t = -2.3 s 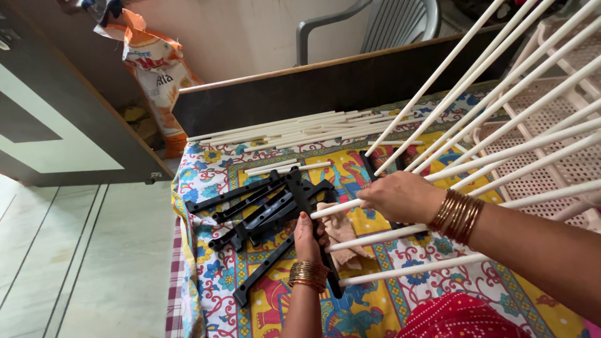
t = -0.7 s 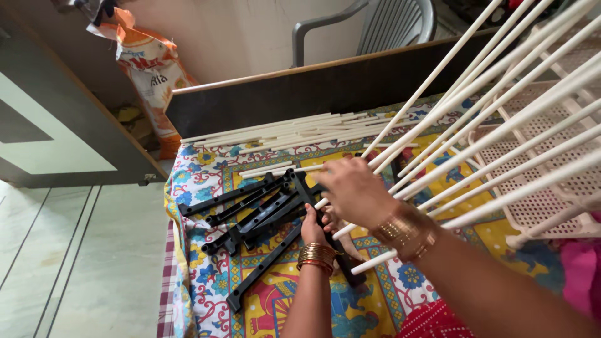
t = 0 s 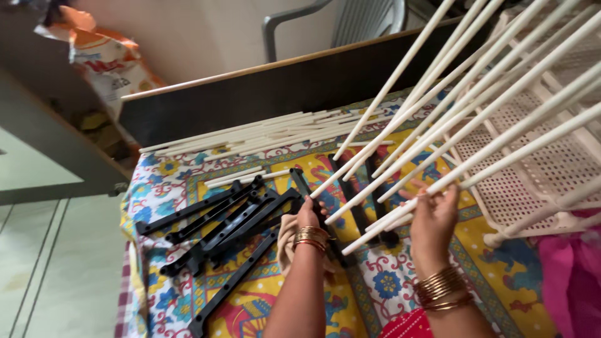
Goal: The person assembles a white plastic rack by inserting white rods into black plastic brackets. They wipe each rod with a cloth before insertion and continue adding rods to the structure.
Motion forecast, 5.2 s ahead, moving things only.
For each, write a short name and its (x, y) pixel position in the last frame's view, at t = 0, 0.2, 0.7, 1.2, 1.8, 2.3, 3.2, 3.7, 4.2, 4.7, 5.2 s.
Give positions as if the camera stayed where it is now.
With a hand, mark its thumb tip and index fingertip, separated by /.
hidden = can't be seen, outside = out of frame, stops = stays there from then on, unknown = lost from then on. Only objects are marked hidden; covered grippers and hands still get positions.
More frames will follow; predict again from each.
black plastic bracket with rods: (318, 216) (326, 210) (332, 204) (337, 206) (336, 197) stops
white plastic rod: hidden hidden hidden hidden hidden hidden (279, 142) (263, 145) (239, 142) (281, 127) (339, 179)
beige cloth: (289, 240) (289, 240) (289, 240) (289, 240) (304, 246) (318, 228) (312, 229) (313, 222) (314, 226) (311, 230) (307, 234)
left hand: (305, 196)/(317, 199) (314, 193)/(319, 192) (336, 224)/(318, 207) (356, 234)/(334, 212) (300, 239)/(299, 235) (283, 166)/(282, 160) (278, 149)/(275, 142) (264, 148)/(262, 142) (237, 147)/(235, 145) (275, 187)/(273, 174) (311, 254)/(309, 242)
right hand: (421, 191)/(442, 173) (417, 190)/(431, 175) (418, 182)/(439, 167) (388, 194)/(431, 162) (303, 263)/(300, 228) (320, 231)/(321, 213) (314, 230)/(315, 216) (318, 221)/(319, 212) (317, 221)/(318, 212) (315, 222)/(316, 217) (310, 227)/(311, 224)

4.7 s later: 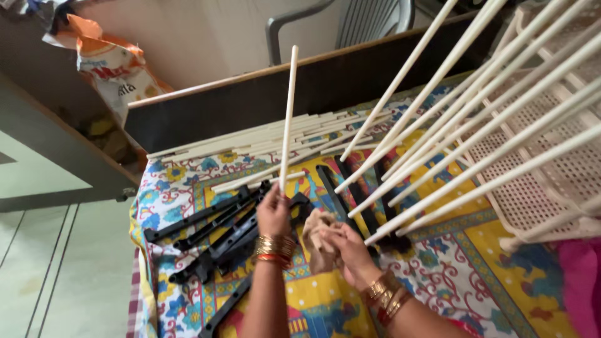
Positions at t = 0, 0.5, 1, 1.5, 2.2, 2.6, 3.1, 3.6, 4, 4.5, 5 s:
white plastic rod: (287, 131) (348, 184) (343, 219) (336, 224) (335, 207) (345, 214) (316, 190) (329, 191) (296, 165) (193, 205) (211, 191)
beige cloth: (320, 238) (313, 239) (350, 200) (384, 188) (328, 224) (360, 199) (301, 243) (311, 235) (301, 257) (299, 262) (309, 290)
left hand: (283, 193)/(280, 180) (321, 262)/(319, 249) (282, 288)/(285, 277) (241, 295)/(243, 303) (290, 299)/(296, 320) (280, 305)/(284, 305) (295, 309)/(315, 307) (312, 310)/(320, 308) (304, 283)/(310, 292) (243, 213)/(253, 225) (236, 197)/(236, 221)
right hand: (325, 229)/(326, 223) (319, 235)/(321, 231) (363, 195)/(357, 192) (399, 179)/(391, 169) (346, 205)/(336, 215) (380, 183)/(370, 186) (315, 223)/(309, 225) (323, 219)/(322, 226) (306, 240)/(307, 242) (304, 270)/(302, 259) (299, 259)/(300, 270)

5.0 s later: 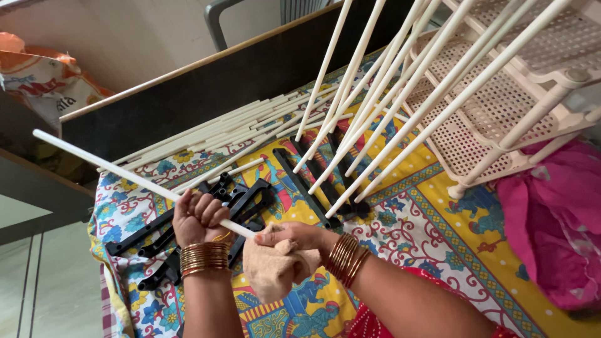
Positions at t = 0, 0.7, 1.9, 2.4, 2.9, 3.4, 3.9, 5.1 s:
white plastic rod: (155, 188) (149, 160) (262, 188) (280, 182) (293, 188) (278, 208) (279, 214) (283, 218)
beige cloth: (274, 266) (262, 262) (265, 214) (266, 208) (268, 233) (293, 209) (277, 223) (315, 205)
left hand: (186, 190)/(190, 214) (188, 189)/(210, 206) (243, 246)/(240, 244) (253, 250)/(250, 246) (246, 260)/(235, 268) (189, 291)/(182, 287) (214, 273)/(210, 272) (197, 310)/(194, 318)
right hand: (257, 237)/(260, 248) (254, 241)/(253, 242) (291, 186)/(280, 180) (271, 223)/(259, 202) (263, 224)/(272, 226) (287, 193)/(295, 192) (271, 212)/(278, 214) (314, 172)/(309, 177)

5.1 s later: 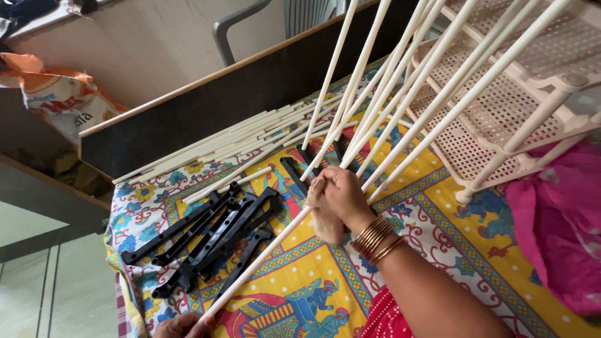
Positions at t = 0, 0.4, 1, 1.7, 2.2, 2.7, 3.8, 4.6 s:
black plastic bracket with rods: (300, 181) (300, 181) (300, 181) (300, 181) (300, 181) (300, 181) (300, 181) (309, 159)
white plastic rod: (293, 224) (301, 226) (278, 210) (307, 194) (289, 193) (212, 211) (142, 189) (190, 75)
beige cloth: (324, 212) (332, 208) (296, 200) (297, 213) (284, 225) (287, 266) (284, 255) (296, 230)
left hand: (210, 317)/(207, 325) (214, 325)/(214, 335) (249, 291)/(259, 303) (283, 277)/(295, 292) (263, 255)/(270, 255) (228, 215)/(236, 213) (224, 212)/(228, 211) (268, 128)/(268, 124)
right hand: (322, 179)/(317, 184) (346, 173)/(342, 174) (313, 181)/(306, 171) (309, 185)/(298, 183) (285, 209)/(276, 205) (268, 246)/(262, 228) (278, 244)/(276, 229) (326, 216)/(333, 213)

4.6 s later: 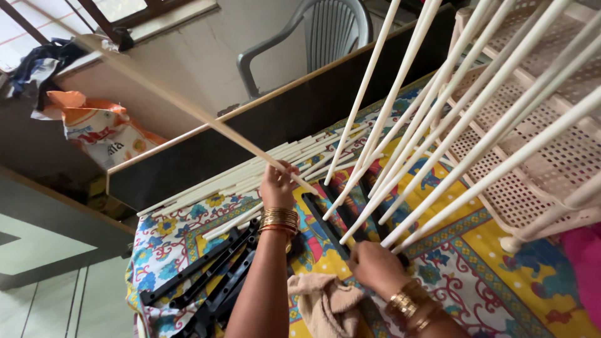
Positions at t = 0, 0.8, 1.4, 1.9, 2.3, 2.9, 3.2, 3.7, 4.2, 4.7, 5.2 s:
black plastic bracket with rods: (334, 233) (331, 238) (321, 237) (321, 245) (314, 241) (327, 245) stops
white plastic rod: (399, 126) (399, 126) (377, 116) (344, 113) (254, 137) (287, 117) (290, 117) (288, 119) (308, 116) (278, 122) (323, 111)
white plastic rod: (211, 120) (252, 102) (269, 91) (294, 95) (244, 106) (258, 112) (254, 115) (251, 115) (272, 109) (243, 117) (290, 102)
left hand: (289, 170)/(288, 166) (296, 173)/(295, 170) (295, 169)/(297, 164) (299, 174)/(300, 167) (292, 180)/(290, 178) (291, 182)/(292, 178) (289, 183)/(286, 180) (289, 185)/(285, 181) (295, 187)/(294, 182) (290, 189)/(288, 187) (299, 188)/(298, 187)
right hand: (349, 267)/(358, 263) (356, 268)/(370, 272) (342, 263)/(345, 265) (337, 274)/(340, 274) (336, 270)/(344, 279) (346, 262)/(354, 273) (344, 264)/(355, 276) (348, 263)/(355, 273) (348, 267)/(349, 270) stops

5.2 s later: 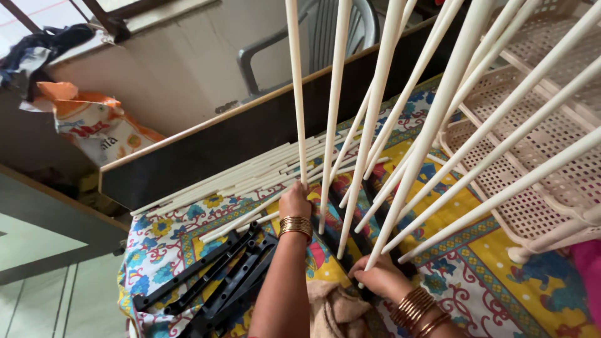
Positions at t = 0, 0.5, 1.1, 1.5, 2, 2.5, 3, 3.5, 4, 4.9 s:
white plastic rod: (333, 113) (379, 124) (384, 130) stops
white plastic rod: (299, 103) (354, 109) (363, 113) (363, 106) stops
white plastic rod: (268, 203) (268, 203) (268, 203) (268, 203) (246, 181) (233, 170) (185, 169) (271, 336) outside outside
beige cloth: (336, 309) (336, 309) (336, 309) (336, 309) (303, 284) (306, 278) (293, 284) outside outside (383, 312)
left hand: (305, 191)/(304, 191) (295, 201)/(298, 201) (314, 216)/(303, 204) (297, 218)/(291, 205) (279, 202)/(276, 192) (239, 202)/(239, 200) (203, 241)/(203, 239) (285, 306)/(292, 301) outside outside
right hand: (356, 275)/(354, 275) (357, 268)/(351, 271) (371, 245)/(369, 239) (347, 289)/(357, 256) (327, 300)/(324, 290) (320, 294)/(319, 285) (316, 291)/(313, 272) (310, 274)/(300, 275) (309, 267)/(288, 269) (382, 203)/(367, 200)

